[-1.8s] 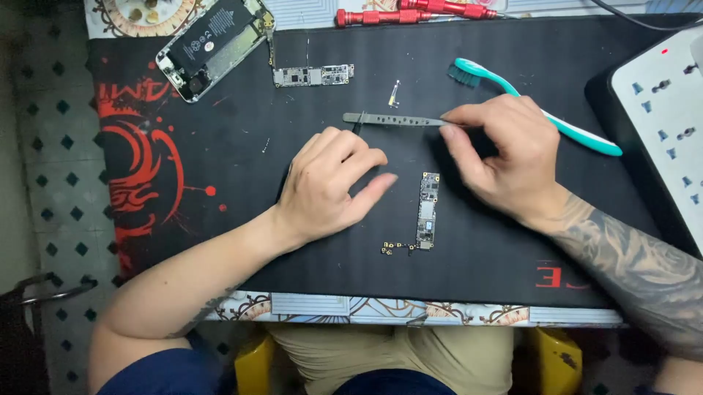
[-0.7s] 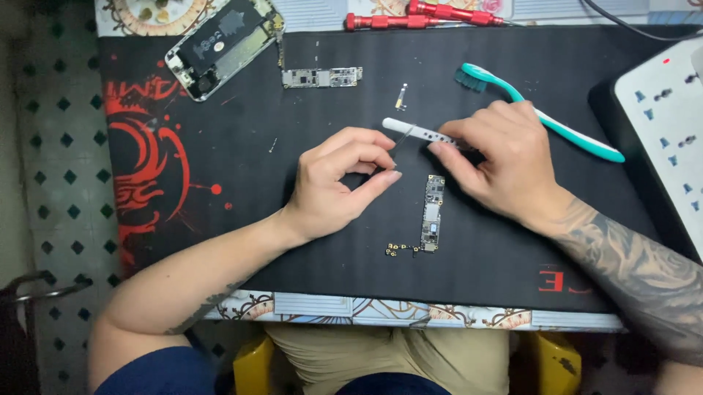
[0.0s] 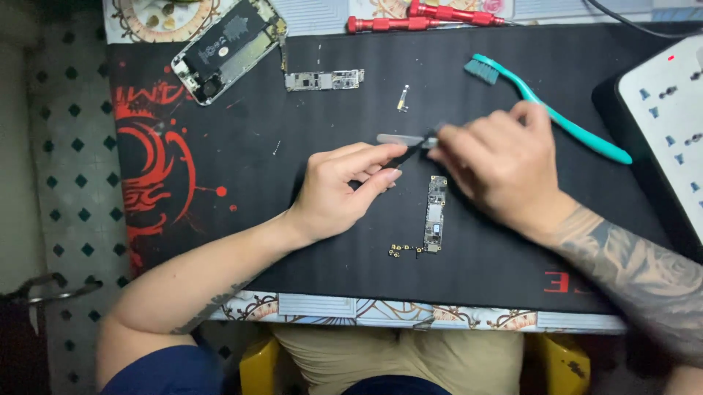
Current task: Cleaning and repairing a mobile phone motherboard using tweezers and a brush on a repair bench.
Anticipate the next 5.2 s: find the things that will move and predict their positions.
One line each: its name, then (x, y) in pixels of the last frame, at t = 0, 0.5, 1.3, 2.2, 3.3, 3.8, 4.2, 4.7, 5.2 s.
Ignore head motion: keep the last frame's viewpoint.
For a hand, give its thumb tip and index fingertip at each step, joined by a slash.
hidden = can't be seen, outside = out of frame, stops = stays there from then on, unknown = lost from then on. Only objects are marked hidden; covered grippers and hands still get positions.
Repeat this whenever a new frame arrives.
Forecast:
silver tweezers with holes: (426, 142) (485, 128) (470, 174) (478, 177) (482, 158) (519, 238) (503, 299) (487, 155) (504, 177)
black tweezers: (393, 163) (389, 167) (383, 175) (392, 169) (365, 130) (331, 133) (360, 142) (384, 197) (395, 203)
L-shaped phone motherboard: (435, 215) (435, 215) (435, 215) (435, 215) (435, 215) (447, 223) (450, 210) stops
left hand: (394, 174)/(400, 152) (393, 170)/(401, 157) (397, 174)/(402, 163) (389, 168)/(376, 160) (375, 127)/(377, 120) (342, 138)/(356, 122) (363, 144)/(375, 138) (417, 184)/(401, 194) (429, 191)/(433, 189)
right hand: (430, 145)/(446, 134) (486, 120)/(507, 116) (431, 158)/(437, 156) (435, 161)/(442, 159) (441, 158)/(448, 137) (449, 217)/(487, 212) (452, 287)/(473, 268) (469, 147)/(465, 109) (460, 162)/(468, 158)

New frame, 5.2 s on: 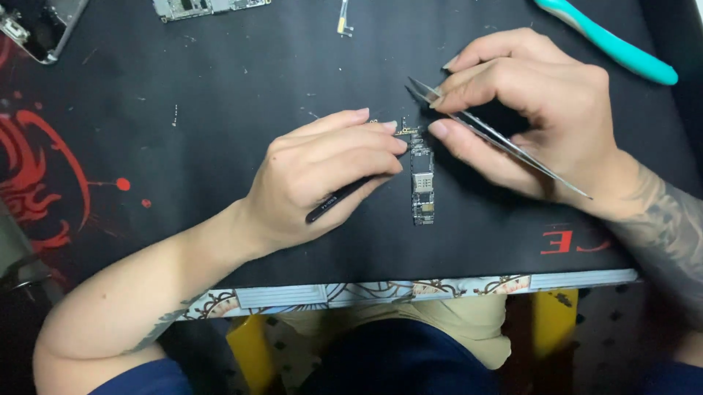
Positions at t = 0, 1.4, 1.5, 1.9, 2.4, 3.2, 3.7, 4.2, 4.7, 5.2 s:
silver tweezers with holes: (497, 138) (566, 177) (565, 168) (551, 170) (550, 171) (546, 177) (531, 182) (524, 198) (564, 179) (539, 188)
black tweezers: (344, 193) (330, 206) (328, 205) (328, 205) (327, 205) (330, 195) stops
left hand: (390, 170)/(395, 168) (383, 177)/(397, 178) stops
right hand: (433, 119)/(444, 111) (462, 168)/(481, 161) (461, 178)/(483, 172) (444, 175)/(468, 176) (443, 177)/(465, 174) (439, 178)/(465, 179) (434, 186)/(456, 184) (438, 191)/(452, 187) (446, 172)/(480, 169) (439, 187)/(467, 186)

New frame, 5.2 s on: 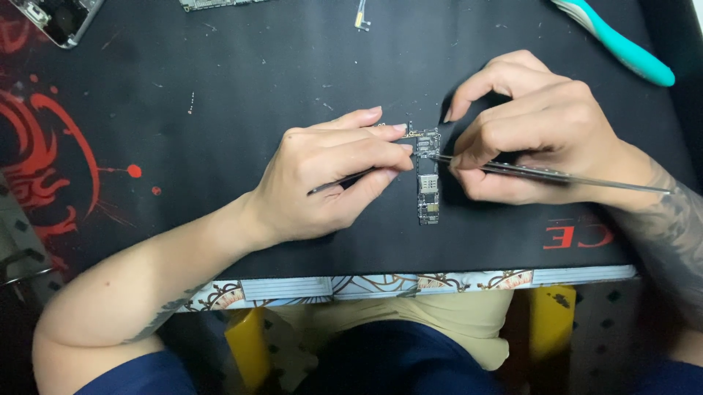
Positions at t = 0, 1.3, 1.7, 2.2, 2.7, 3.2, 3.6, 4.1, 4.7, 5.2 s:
silver tweezers with holes: (546, 176) (558, 169) (555, 174) (554, 173) (550, 179) (573, 150) (562, 168) (565, 170) stops
black tweezers: (346, 179) (348, 187) (343, 188) (343, 189) (341, 189) (342, 190) (345, 189) stops
left hand: (393, 163)/(404, 165) (396, 169)/(408, 168) (398, 170)/(406, 173) (397, 171)/(406, 172) (397, 173)/(406, 173) (396, 170)/(405, 174) (400, 169)/(412, 168) (401, 173)/(413, 175) stops
right hand: (450, 175)/(476, 175) (454, 173)/(485, 174) (450, 170)/(484, 176) (450, 173)/(482, 178) (450, 175)/(478, 180) (462, 120)/(489, 136) (458, 173)/(477, 169) (460, 177)/(488, 179) (456, 175)/(492, 178) (459, 169)/(494, 180)

